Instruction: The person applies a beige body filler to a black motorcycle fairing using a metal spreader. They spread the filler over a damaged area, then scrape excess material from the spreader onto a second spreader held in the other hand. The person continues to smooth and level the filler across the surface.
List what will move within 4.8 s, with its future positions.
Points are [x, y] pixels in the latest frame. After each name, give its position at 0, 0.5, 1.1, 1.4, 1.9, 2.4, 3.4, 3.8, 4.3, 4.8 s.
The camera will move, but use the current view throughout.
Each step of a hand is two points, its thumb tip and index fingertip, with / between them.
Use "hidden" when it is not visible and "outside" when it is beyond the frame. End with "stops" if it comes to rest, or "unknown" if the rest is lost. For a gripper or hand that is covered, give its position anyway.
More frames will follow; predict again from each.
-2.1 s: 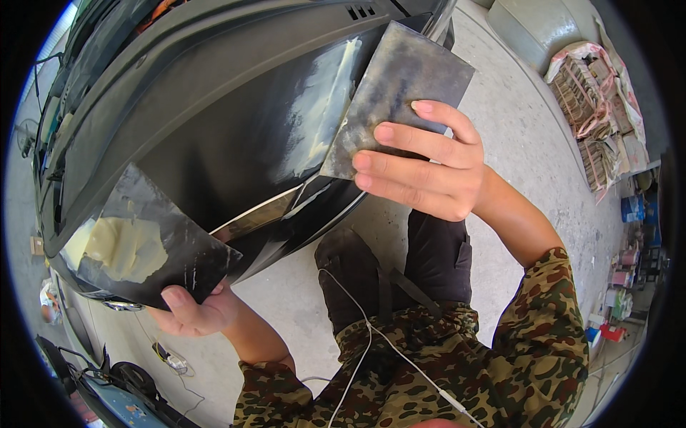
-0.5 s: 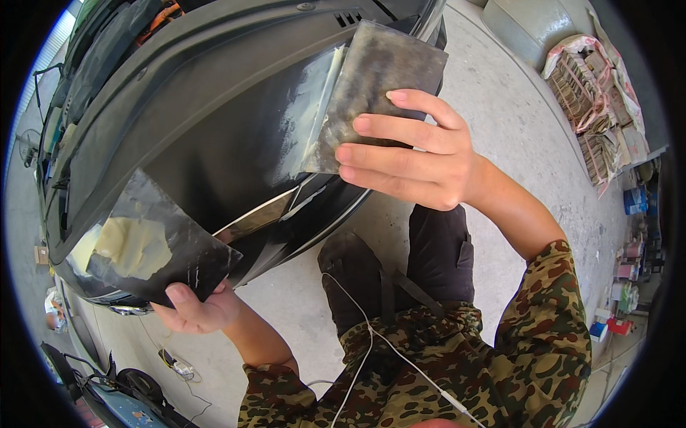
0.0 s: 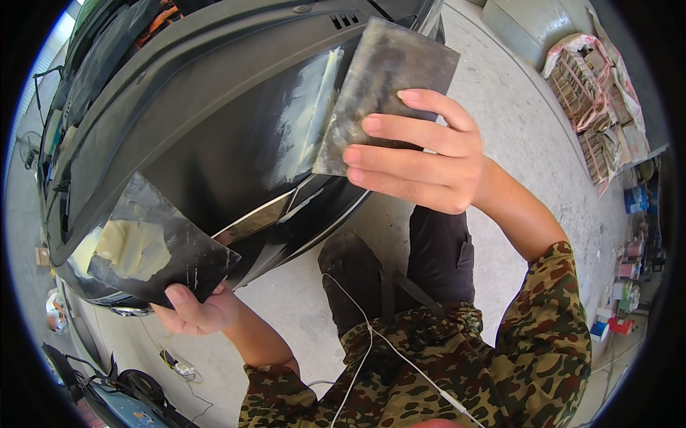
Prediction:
left hand: [162, 286]/[139, 248] [161, 289]/[145, 249] [161, 288]/[145, 249] [161, 294]/[139, 250] [156, 298]/[138, 261] [161, 296]/[140, 256] [166, 261]/[162, 235] [169, 260]/[161, 230] [157, 237]/[169, 216] [145, 261]/[151, 236]
right hand: [378, 169]/[363, 167] [383, 166]/[372, 165] [388, 165]/[376, 166] [374, 162]/[359, 164] [404, 117]/[389, 104] [414, 78]/[383, 52] [422, 100]/[404, 72] [431, 148]/[412, 127] [460, 189]/[451, 172] [418, 231]/[405, 227]

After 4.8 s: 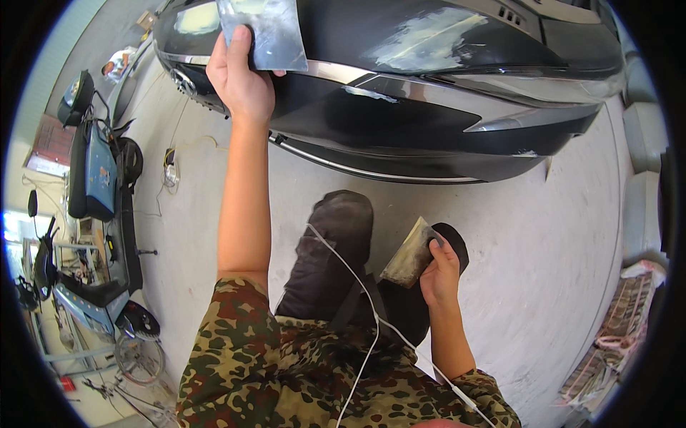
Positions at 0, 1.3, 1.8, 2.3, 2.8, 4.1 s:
left hand: [236, 31]/[256, 24] [165, 176]/[169, 170] [154, 183]/[155, 178] [127, 188]/[131, 187] [117, 175]/[122, 174] [141, 47]/[144, 47]
right hand: [433, 241]/[428, 229] [198, 155]/[200, 147] [167, 130]/[168, 130] [166, 140]/[167, 145] [158, 144]/[158, 146] [162, 44]/[165, 46]

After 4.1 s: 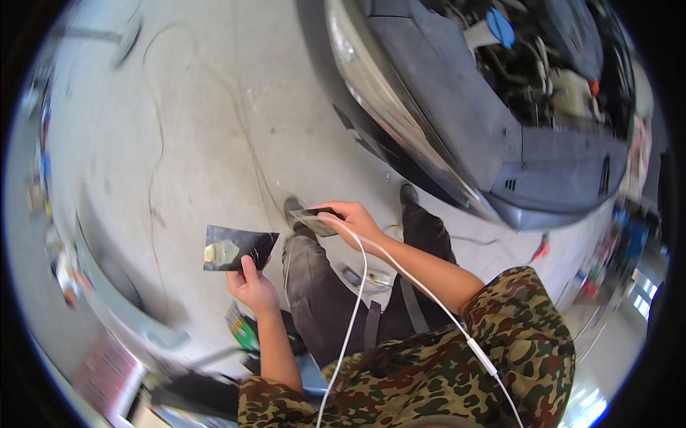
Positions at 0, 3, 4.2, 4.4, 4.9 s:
left hand: [241, 256]/[240, 246] [611, 77]/[613, 72] outside outside outside
right hand: [317, 212]/[309, 206] [539, 236]/[539, 230] [538, 205]/[540, 203] stops

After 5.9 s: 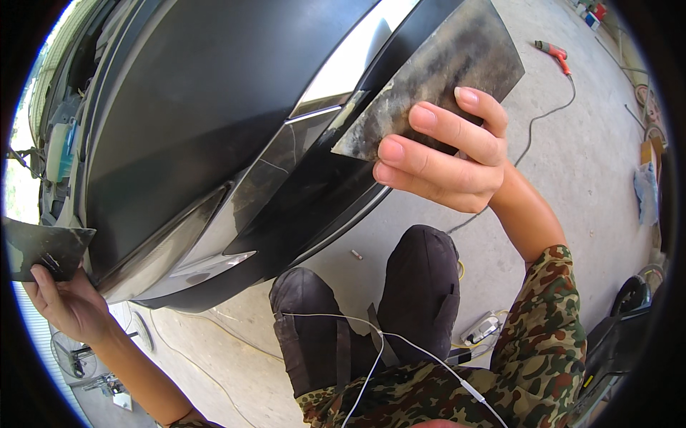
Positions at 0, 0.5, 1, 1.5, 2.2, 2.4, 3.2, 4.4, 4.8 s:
left hand: [39, 277]/[34, 249] [36, 276]/[31, 245] [32, 276]/[28, 245] [27, 275]/[23, 246] [23, 273]/[20, 243] [24, 270]/[19, 239] [23, 270]/[19, 238] unknown
right hand: [384, 156]/[374, 162] [390, 149]/[379, 154] [391, 149]/[378, 155] [389, 147]/[376, 153] [396, 146]/[385, 151] [400, 154]/[388, 159] [402, 145]/[390, 149] [398, 149]/[391, 150] [395, 149]/[388, 147]

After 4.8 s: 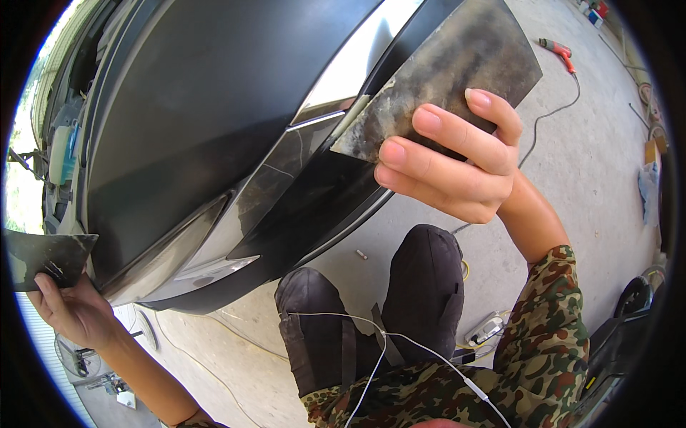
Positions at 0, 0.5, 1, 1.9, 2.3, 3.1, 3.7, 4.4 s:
right hand: [389, 156]/[380, 157] [388, 156]/[377, 161] [383, 153]/[372, 154] [388, 157]/[377, 161] [388, 164]/[368, 169] [394, 160]/[383, 164] [399, 153]/[385, 159] [402, 151]/[388, 158]

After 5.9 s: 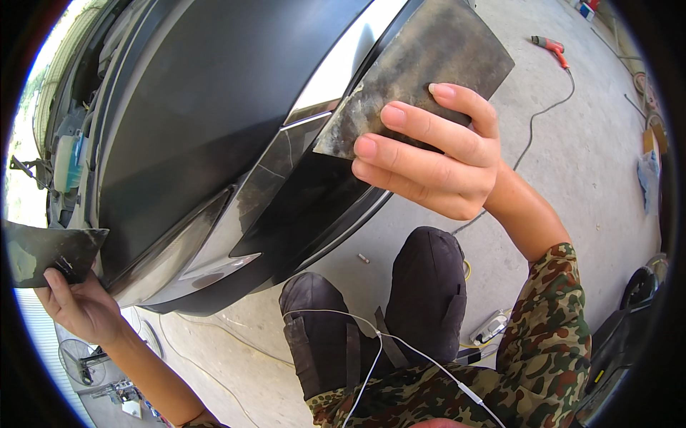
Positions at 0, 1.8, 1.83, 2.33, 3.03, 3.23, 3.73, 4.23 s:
left hand: [51, 278]/[44, 250] [81, 182]/[81, 170] [80, 179]/[81, 169] [348, 122]/[353, 111] [422, 133]/[423, 142] [394, 143]/[398, 150] [395, 163]/[403, 161] [380, 174]/[385, 178]
right hand: [375, 158]/[357, 162] [428, 106]/[421, 92] [429, 104]/[421, 91] [439, 104]/[427, 81] [441, 155]/[437, 145] [447, 175]/[448, 169] [434, 176]/[430, 157] [432, 185]/[434, 176]

